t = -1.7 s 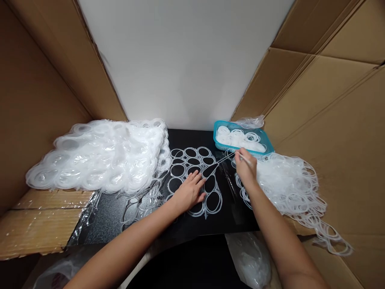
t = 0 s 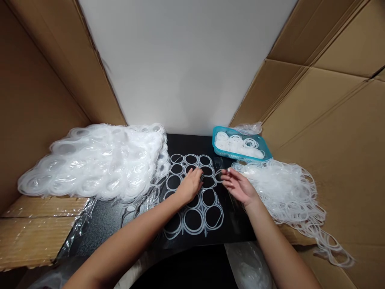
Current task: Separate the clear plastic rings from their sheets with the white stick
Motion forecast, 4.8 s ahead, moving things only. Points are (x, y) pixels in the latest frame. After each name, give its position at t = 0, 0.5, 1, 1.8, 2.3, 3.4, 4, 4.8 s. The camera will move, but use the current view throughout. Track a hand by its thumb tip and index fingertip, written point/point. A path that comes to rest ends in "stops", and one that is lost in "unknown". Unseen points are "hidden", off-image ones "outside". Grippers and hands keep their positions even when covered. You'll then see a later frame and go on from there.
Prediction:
white stick: (236, 171) (221, 170) (221, 171) (246, 163) (221, 175) (239, 162) (210, 169) (241, 160)
clear plastic ring sheet: (192, 193) (192, 195) (192, 195) (191, 199) stops
bunch of clear plastic rings: (221, 176) (209, 180) (209, 180) (223, 167) (207, 173) (219, 165) (199, 168) (218, 161)
left hand: (201, 182)/(205, 176) (201, 186)/(203, 179) (201, 186)/(204, 180) (202, 189)/(205, 180) (202, 190)/(205, 180) (202, 181)/(202, 172) (196, 182)/(197, 172) (199, 180)/(200, 170)
right hand: (230, 171)/(232, 172) (207, 172)/(208, 175) (206, 173)/(207, 176) (224, 161)/(230, 165) (207, 175)/(208, 179) (218, 160)/(225, 164) (197, 169)/(198, 173) (220, 155)/(226, 159)

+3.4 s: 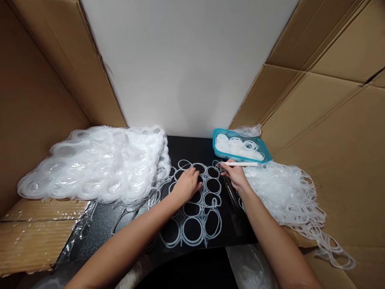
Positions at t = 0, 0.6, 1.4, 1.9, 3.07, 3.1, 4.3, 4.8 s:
white stick: (241, 164) (211, 171) (242, 162) (200, 165) (249, 158) (248, 159) (229, 186) (213, 174)
bunch of clear plastic rings: (220, 167) (200, 170) (219, 163) (187, 167) (227, 160) (227, 161) (207, 195) (200, 177)
left hand: (203, 183)/(203, 174) (197, 184)/(198, 174) (200, 182)/(201, 172) (188, 181)/(189, 173) (188, 174)/(187, 171) (188, 173)/(187, 170) (192, 181)/(198, 164) (192, 188)/(195, 181)
right hand: (220, 163)/(226, 166) (199, 172)/(200, 175) (222, 157)/(227, 161) (188, 168)/(191, 171) (227, 153)/(233, 159) (226, 155)/(233, 160) (223, 189)/(225, 189) (196, 176)/(197, 179)

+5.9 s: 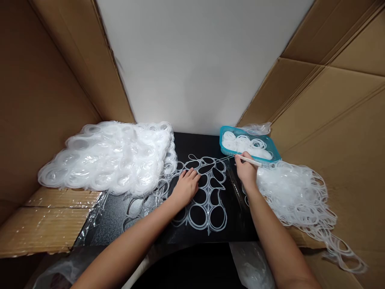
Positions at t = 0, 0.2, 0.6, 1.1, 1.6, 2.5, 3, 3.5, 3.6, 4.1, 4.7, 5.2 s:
white stick: (250, 161) (237, 159) (208, 161) (203, 168) (204, 166) (206, 165) (201, 174) (236, 160) (254, 161) (242, 169) (216, 172) (206, 187)
clear plastic ring sheet: (198, 193) (198, 193) (198, 195) (198, 195) (199, 195) (199, 195) (199, 195) (198, 192) (198, 193) (196, 184) stops
bunch of clear plastic rings: (235, 159) (216, 162) (193, 167) (192, 166) (192, 165) (192, 165) (192, 164) (226, 154) (240, 153) (235, 173) (202, 170) (201, 171)
left hand: (197, 183)/(202, 177) (201, 183)/(206, 173) (194, 182)/(194, 174) (193, 182)/(194, 171) (192, 182)/(193, 171) (192, 183)/(193, 172) (191, 183)/(194, 172) (191, 181)/(193, 174) (192, 180)/(193, 174) (196, 174)/(196, 169) (202, 190)/(200, 175) (201, 189)/(199, 176)
right hand: (233, 154)/(235, 159) (218, 157)/(224, 160) (193, 166)/(196, 168) (191, 168)/(190, 170) (191, 167)/(189, 168) (193, 166)/(191, 168) (191, 170)/(187, 171) (226, 151)/(224, 155) (240, 150)/(239, 155) (236, 164)/(240, 164) (201, 172)/(202, 176) (201, 175)/(197, 177)

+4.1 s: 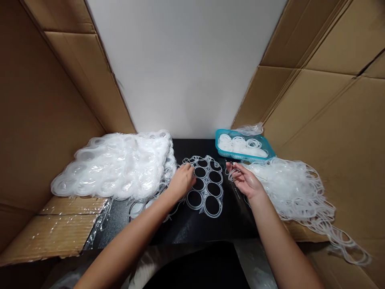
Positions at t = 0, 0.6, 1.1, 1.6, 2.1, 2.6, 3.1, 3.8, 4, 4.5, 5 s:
white stick: (237, 169) (214, 173) (206, 189) (254, 163) (216, 188) (213, 192) (228, 181) (219, 206) (217, 209) (210, 231) (239, 178)
bunch of clear plastic rings: (232, 173) (200, 173) (200, 173) (235, 163) (199, 186) (198, 186) (217, 170) (199, 200) (199, 201) (198, 201) (217, 176)
left hand: (195, 177)/(195, 172) (202, 192)/(199, 178) (201, 192)/(199, 179) (205, 190)/(201, 177) (199, 205)/(199, 193) (198, 205)/(199, 194) (198, 205)/(199, 194) (194, 223)/(196, 211) (194, 223)/(196, 210) (191, 223)/(195, 211) (192, 228)/(196, 215)
right hand: (231, 164)/(235, 164) (200, 175)/(201, 178) (200, 177)/(197, 180) (234, 160)/(239, 166) (201, 188)/(204, 194) (199, 190)/(201, 195) (220, 174)/(217, 176) (199, 205)/(203, 214) (199, 207)/(203, 216) (198, 213)/(193, 216) (218, 174)/(224, 182)

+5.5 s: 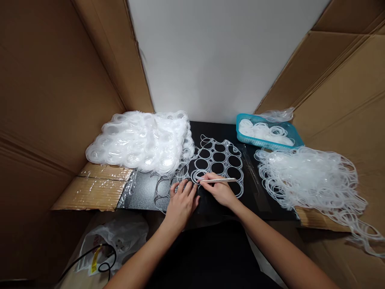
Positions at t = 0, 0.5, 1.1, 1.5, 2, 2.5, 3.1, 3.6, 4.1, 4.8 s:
white stick: (218, 181) (214, 201) (230, 154) (218, 166) (218, 167) (218, 174) (242, 144) (220, 157) (214, 174) (261, 157)
bunch of clear plastic rings: (199, 177) (199, 176) (212, 155) (200, 164) (200, 165) (200, 165) (225, 146) (203, 158) (203, 159) (225, 178)
left hand: (196, 193)/(198, 185) (196, 193)/(198, 186) (200, 188)/(199, 182) (201, 183)/(200, 171) (201, 182)/(200, 171) (200, 182)/(199, 172) (203, 186)/(201, 178) (205, 176)/(201, 165) (202, 174)/(201, 165) (229, 174)/(228, 157)
right hand: (201, 181)/(203, 186) (200, 188)/(195, 189) (215, 154)/(218, 160) (203, 167)/(204, 171) (202, 168)/(203, 172) (202, 171)/(199, 173) (226, 143)/(230, 149) (203, 161)/(205, 164) (204, 163)/(201, 165) (238, 164)/(245, 168)

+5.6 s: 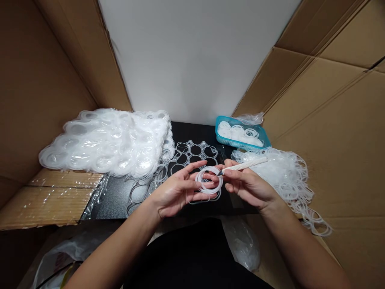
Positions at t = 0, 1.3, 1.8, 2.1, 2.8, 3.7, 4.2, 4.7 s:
white stick: (244, 165) (237, 168) (246, 166) (246, 166) (266, 115) (376, 134) (293, 128) (148, 132)
clear plastic ring sheet: (190, 169) (190, 169) (190, 169) (190, 169) (199, 170) (312, 148) hidden hidden
bunch of clear plastic rings: (209, 180) (207, 177) (214, 169) (214, 170) (248, 133) stops
left hand: (204, 178)/(208, 163) (202, 162)/(207, 156) (184, 150)/(207, 152) (184, 149)/(206, 150) (195, 182)/(196, 183) (233, 131)/(243, 128) (116, 145)/(120, 141) (123, 134)/(123, 134)
right hand: (225, 173)/(232, 174) (224, 172)/(228, 173) (235, 166)/(239, 166) (234, 167)/(237, 168) (251, 125)/(257, 122) (317, 149)/(327, 151) (261, 127)/(265, 133) (145, 129)/(148, 130)

